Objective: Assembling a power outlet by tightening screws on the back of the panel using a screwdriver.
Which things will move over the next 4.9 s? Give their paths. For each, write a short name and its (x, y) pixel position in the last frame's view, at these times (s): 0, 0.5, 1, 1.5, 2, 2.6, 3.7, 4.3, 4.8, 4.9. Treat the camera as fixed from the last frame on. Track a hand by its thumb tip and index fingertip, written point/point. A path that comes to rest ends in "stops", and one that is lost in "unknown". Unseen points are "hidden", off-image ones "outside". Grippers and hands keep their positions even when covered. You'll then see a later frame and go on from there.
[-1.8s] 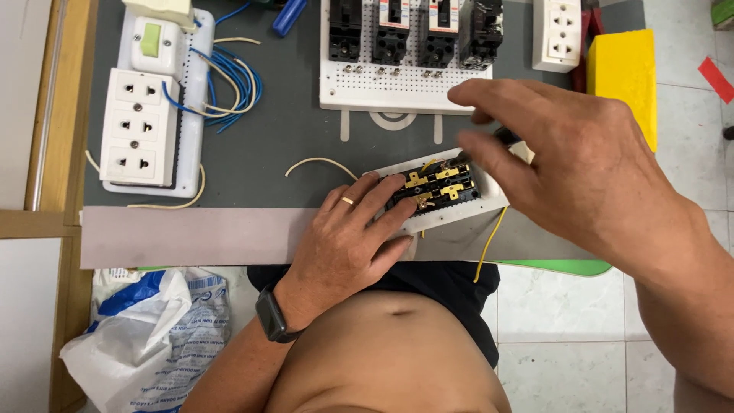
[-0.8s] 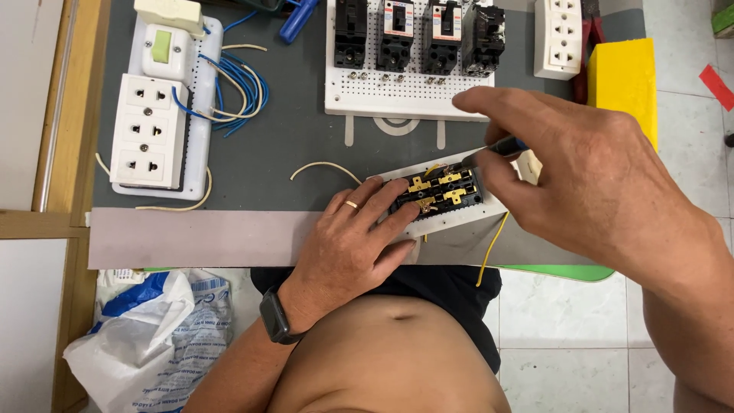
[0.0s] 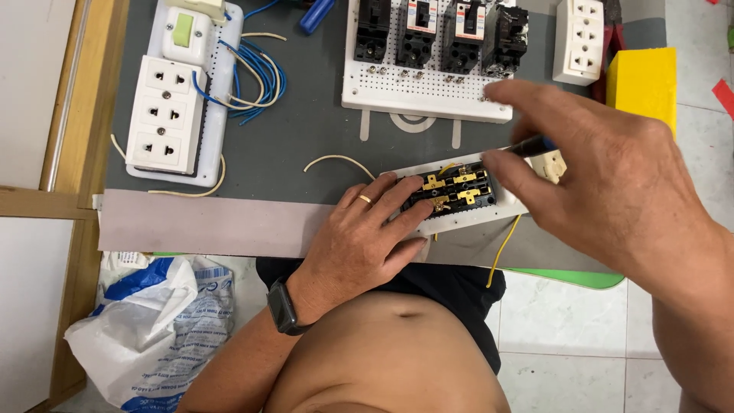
black screwdriver with blue handle end: (530, 147) (533, 150) (542, 152) (645, 128) outside outside (489, 211) (504, 203) stops
left hand: (417, 239)/(428, 202) (416, 239)/(425, 202) (416, 243)/(425, 203) (463, 208)/(480, 156) (586, 105)/(577, 99) (578, 82)/(576, 80) (413, 249)/(415, 163) (416, 248)/(419, 165) stops
right hand: (509, 152)/(505, 86) (509, 156)/(498, 98) (524, 150)/(507, 104) (630, 123)/(636, 57) outside outside (494, 192)/(508, 169) (516, 180)/(522, 164) (522, 180)/(527, 172) (516, 182)/(519, 172)

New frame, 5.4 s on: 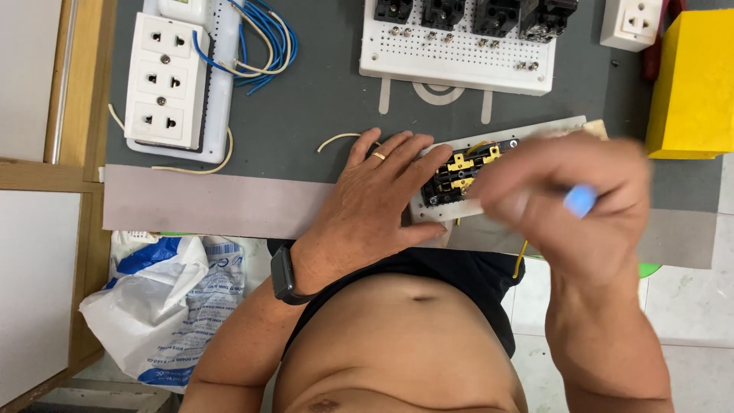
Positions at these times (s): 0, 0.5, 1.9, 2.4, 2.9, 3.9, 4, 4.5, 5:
black screwdriver with blue handle end: (568, 200) (536, 165) (543, 174) (535, 180) (528, 185) (514, 193) (513, 194) (490, 194) (500, 196)
left hand: (435, 234)/(445, 149) (439, 234)/(446, 153) (506, 389)/(570, 381) (428, 254)/(436, 196) (431, 232)/(439, 148) stops
right hand: (515, 210)/(491, 192) (557, 121)/(556, 94) (521, 164)/(508, 137) (528, 207)/(501, 170) (522, 178)/(495, 144) (526, 187)/(495, 161) (509, 187)/(496, 165) (513, 186)/(486, 161) (515, 196)/(481, 168)

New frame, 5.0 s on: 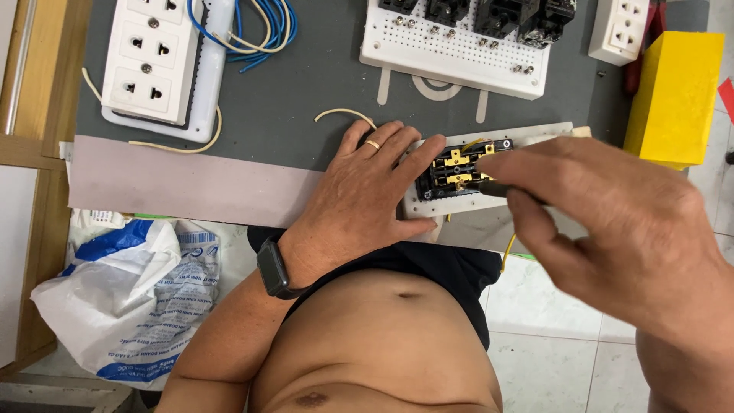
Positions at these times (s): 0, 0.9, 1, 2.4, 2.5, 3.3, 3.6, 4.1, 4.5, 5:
black screwdriver with blue handle end: (510, 190) (562, 180) (560, 182) (549, 178) (556, 182) (526, 189) (531, 187) (516, 187) (542, 184) (551, 188)
right hand: (522, 192)/(496, 160) (524, 158)/(531, 137) (534, 164)/(525, 140) (520, 169)/(518, 125) (528, 168)/(518, 137) (513, 195)/(498, 149) (512, 187)/(499, 142) (517, 185)/(503, 144) (507, 172)/(510, 141) (520, 160)/(520, 144)

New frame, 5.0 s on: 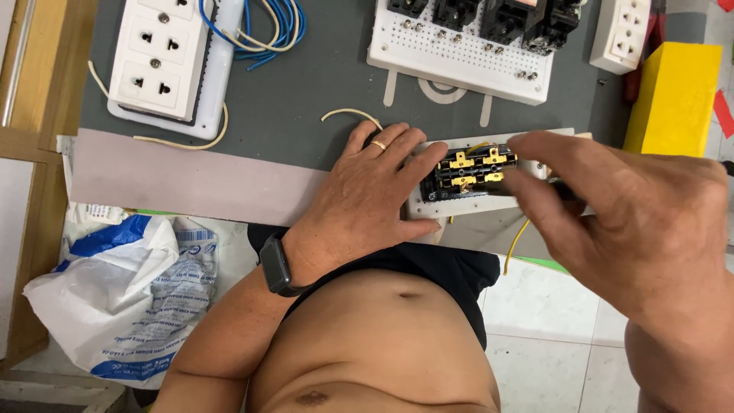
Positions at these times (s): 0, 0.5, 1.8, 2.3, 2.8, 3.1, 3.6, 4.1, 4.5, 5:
black screwdriver with blue handle end: (557, 189) (518, 189) (529, 189) (511, 189) (509, 193) hidden hidden hidden hidden hidden
right hand: (527, 161)/(528, 145) (518, 192)/(498, 152) (512, 193)/(499, 149) (529, 185)/(508, 152) (530, 188)/(502, 153) (524, 190)/(496, 154) (516, 168)/(530, 150) (530, 183)/(509, 147) (527, 192)/(492, 160) (520, 176)/(510, 145)

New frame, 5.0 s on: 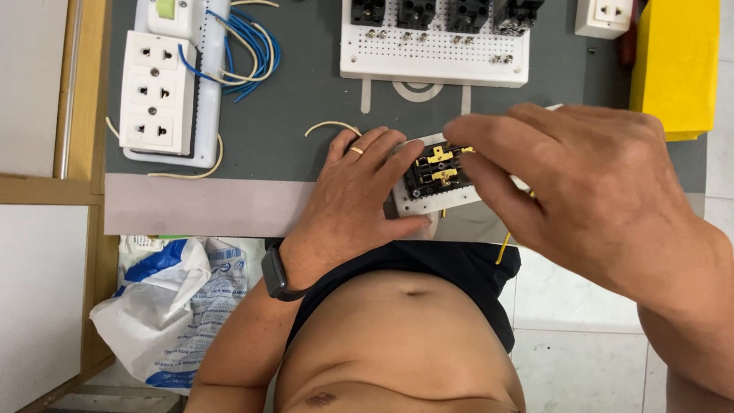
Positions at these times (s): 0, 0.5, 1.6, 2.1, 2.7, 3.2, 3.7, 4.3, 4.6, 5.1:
black screwdriver with blue handle end: hidden (468, 182) (487, 180) (523, 176) (520, 179) (508, 182) (526, 180) (506, 182) stops
left hand: (420, 227)/(420, 147) (423, 227)/(421, 146) (425, 226)/(421, 145) (441, 210)/(425, 151) (450, 194)/(451, 175) (449, 194)/(451, 171) (447, 199)/(452, 146) (446, 199)/(451, 145) (447, 199)/(451, 148) (446, 201)/(451, 154)
right hand: (482, 162)/(459, 134) (485, 191)/(451, 153) (481, 188)/(452, 138) (491, 170)/(477, 131) (492, 172)/(483, 134) (513, 184)/(472, 139) (500, 169)/(484, 133) (479, 183)/(468, 141) (483, 191)/(459, 125) (482, 174)/(464, 141)

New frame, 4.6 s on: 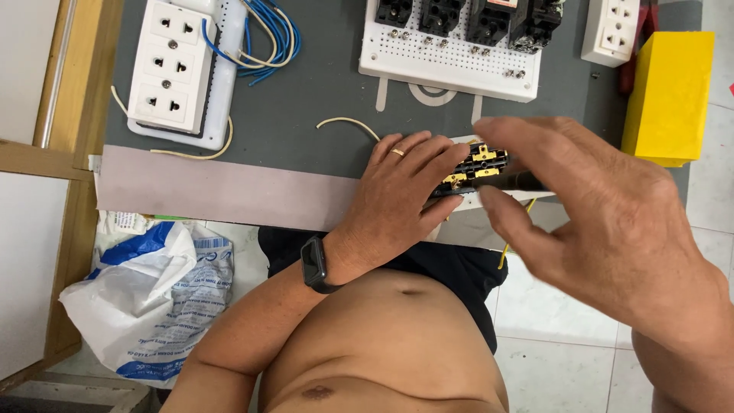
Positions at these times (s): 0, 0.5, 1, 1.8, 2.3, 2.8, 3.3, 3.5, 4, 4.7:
black screwdriver with blue handle end: (523, 181) (524, 178) (557, 183) (564, 183) (566, 185) (554, 185) (552, 187) (550, 188) (559, 187) (585, 187)
left hand: (454, 199)/(465, 149) (454, 201)/(464, 155) (460, 198)/(461, 162) (455, 197)/(461, 164) (456, 197)/(461, 164) (456, 195)/(462, 174) (458, 196)/(464, 177) stops
right hand: (502, 190)/(488, 123) (502, 174)/(490, 139) (530, 175)/(534, 137) (536, 173)/(543, 137) (537, 176)/(546, 139) (538, 183)/(527, 148) (529, 186)/(526, 138) (544, 185)/(529, 135) (552, 184)/(542, 133) (581, 182)/(594, 138)

